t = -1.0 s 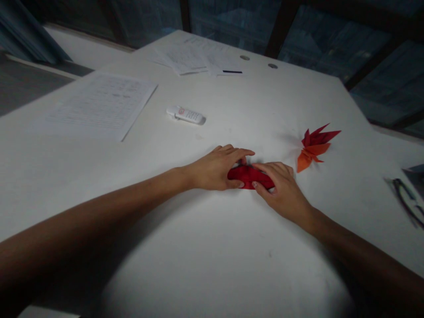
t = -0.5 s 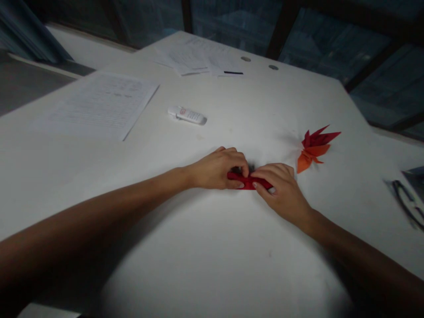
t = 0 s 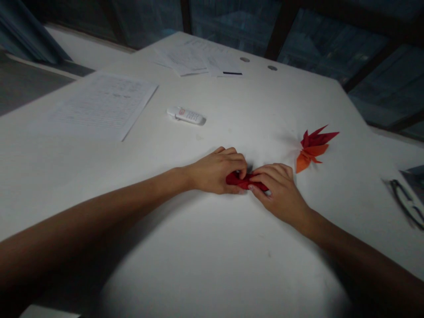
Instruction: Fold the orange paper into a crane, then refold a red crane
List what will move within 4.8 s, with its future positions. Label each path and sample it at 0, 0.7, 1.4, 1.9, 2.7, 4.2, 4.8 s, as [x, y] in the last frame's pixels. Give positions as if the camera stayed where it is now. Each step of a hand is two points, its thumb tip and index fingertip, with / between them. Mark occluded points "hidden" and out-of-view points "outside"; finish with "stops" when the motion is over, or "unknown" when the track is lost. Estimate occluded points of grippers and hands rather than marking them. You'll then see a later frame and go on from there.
red paper crane: [246, 182] [248, 182] [247, 184] [249, 188] [263, 165] [260, 174] [260, 174]
left hand: [245, 193]/[242, 180] [241, 187]/[246, 180] [245, 186]/[234, 187] [245, 187]/[238, 189] [272, 188]/[250, 176] [257, 173]/[263, 160] [253, 171]/[261, 168]
right hand: [252, 186]/[251, 184] [253, 186]/[251, 179] [252, 185]/[251, 187] [257, 184]/[252, 187] [268, 171]/[274, 173] [266, 169]/[269, 169] [267, 168]/[268, 167]

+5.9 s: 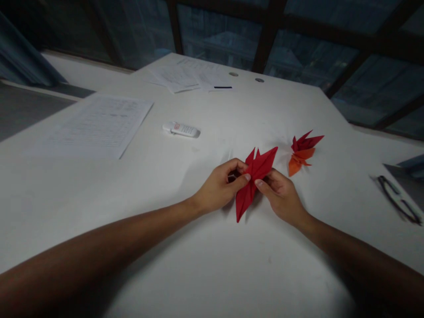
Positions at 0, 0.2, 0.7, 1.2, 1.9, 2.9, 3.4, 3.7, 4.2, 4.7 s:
red paper crane: [253, 178] [253, 176] [252, 176] [255, 183] [252, 180] [255, 167] [255, 167] [255, 167] [265, 192] [263, 200]
left hand: [253, 177]/[250, 178] [254, 180]/[252, 170] [251, 174]/[250, 167] [250, 179]/[260, 171] [250, 176]/[255, 169] [250, 190]/[257, 174] [249, 175]/[243, 160] [252, 179]/[244, 174] [254, 199]/[253, 198] [252, 202]/[247, 203]
right hand: [256, 181]/[254, 176] [257, 179]/[254, 177] [259, 179]/[264, 163] [263, 177]/[266, 169] [256, 186]/[259, 164] [262, 189]/[256, 180] [259, 181]/[265, 176] [260, 179]/[262, 176] [264, 184]/[264, 179] [264, 186]/[263, 185]

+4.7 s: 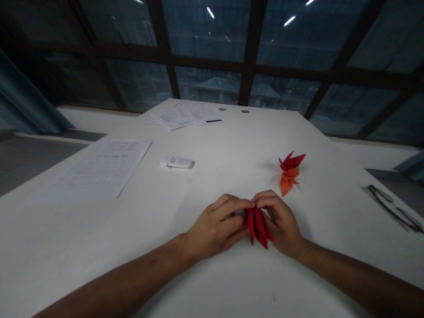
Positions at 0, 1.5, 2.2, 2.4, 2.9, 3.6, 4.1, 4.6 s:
red paper crane: [258, 225] [243, 202] [244, 208] stops
left hand: [248, 229]/[243, 231] [242, 204]/[237, 189] [242, 205]/[245, 194] [244, 207]/[247, 200] stops
right hand: [258, 211]/[256, 210] [248, 212]/[248, 205] [255, 202]/[252, 191] [254, 201]/[253, 201] [254, 198]/[251, 200] [253, 198]/[250, 202] [250, 202]/[251, 205] [252, 203]/[258, 203]

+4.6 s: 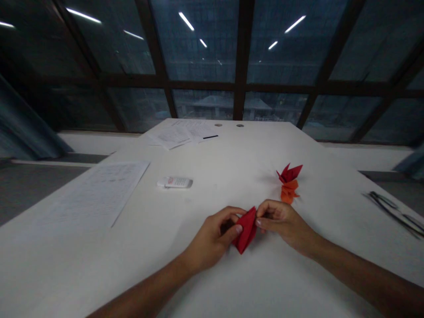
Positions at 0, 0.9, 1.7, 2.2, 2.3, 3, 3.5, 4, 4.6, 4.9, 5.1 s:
red paper crane: [246, 229] [246, 226] [248, 223] [248, 225] [247, 225] [237, 202] [237, 201] [216, 181] stops
left hand: [245, 227]/[248, 219] [244, 227]/[246, 214] [246, 228]/[243, 219] [250, 236]/[250, 231] [249, 233]/[248, 233] [214, 196]/[211, 201] [212, 196]/[209, 202] [220, 200]/[216, 205] [239, 231]/[240, 235] [239, 231]/[242, 234] [243, 237]/[245, 239]
right hand: [255, 223]/[261, 222] [258, 222]/[256, 220] [259, 216]/[260, 225] [254, 231]/[254, 235] [253, 233]/[254, 237] [263, 206]/[268, 214] [265, 204]/[270, 211] [262, 207]/[265, 204] [251, 231]/[247, 232] [255, 228]/[246, 229] [275, 225]/[269, 221]

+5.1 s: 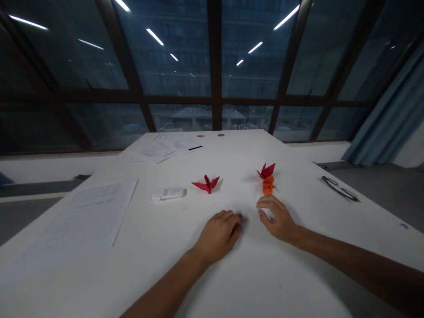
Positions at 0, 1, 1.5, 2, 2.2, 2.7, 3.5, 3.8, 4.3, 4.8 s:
red paper crane: [266, 171] [264, 175] [236, 195] [233, 207] [232, 212] [231, 207] [232, 200] [238, 204] [235, 206] [234, 200]
left hand: [238, 228]/[240, 230] [239, 229]/[240, 230] [228, 206]/[228, 202] [224, 201]/[233, 206] [226, 203]/[232, 209] [226, 203]/[231, 205] [229, 208]/[224, 201] [221, 199]/[225, 202] [237, 213]/[232, 215] [234, 209]/[226, 200]
right hand: [261, 213]/[256, 210] [266, 170]/[266, 165] [246, 192]/[243, 191] [239, 217]/[234, 202] [240, 222]/[232, 207] [239, 215]/[232, 203] [247, 201]/[248, 201] [247, 201]/[249, 201] [242, 203]/[246, 201] [236, 211]/[238, 209]

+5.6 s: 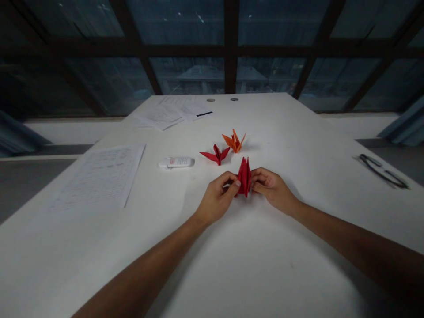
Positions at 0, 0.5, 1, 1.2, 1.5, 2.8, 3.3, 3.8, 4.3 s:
red paper crane: [244, 178] [245, 178] [243, 180] [243, 178] [244, 181] [235, 185] [237, 189] [248, 184] [251, 186]
left hand: [242, 182]/[240, 188] [243, 187]/[236, 174] [245, 191]/[243, 177] [245, 190]/[241, 176] [245, 185]/[242, 174] [226, 172]/[223, 171] [238, 181]/[233, 174] [234, 177]/[226, 165] [247, 191]/[241, 201]
right hand: [248, 184]/[248, 179] [243, 192]/[245, 180] [246, 186]/[248, 186] [246, 186]/[249, 185] [246, 185]/[249, 171] [247, 195]/[244, 198] [243, 195]/[241, 181] [249, 183]/[252, 181] [251, 178]/[254, 180]

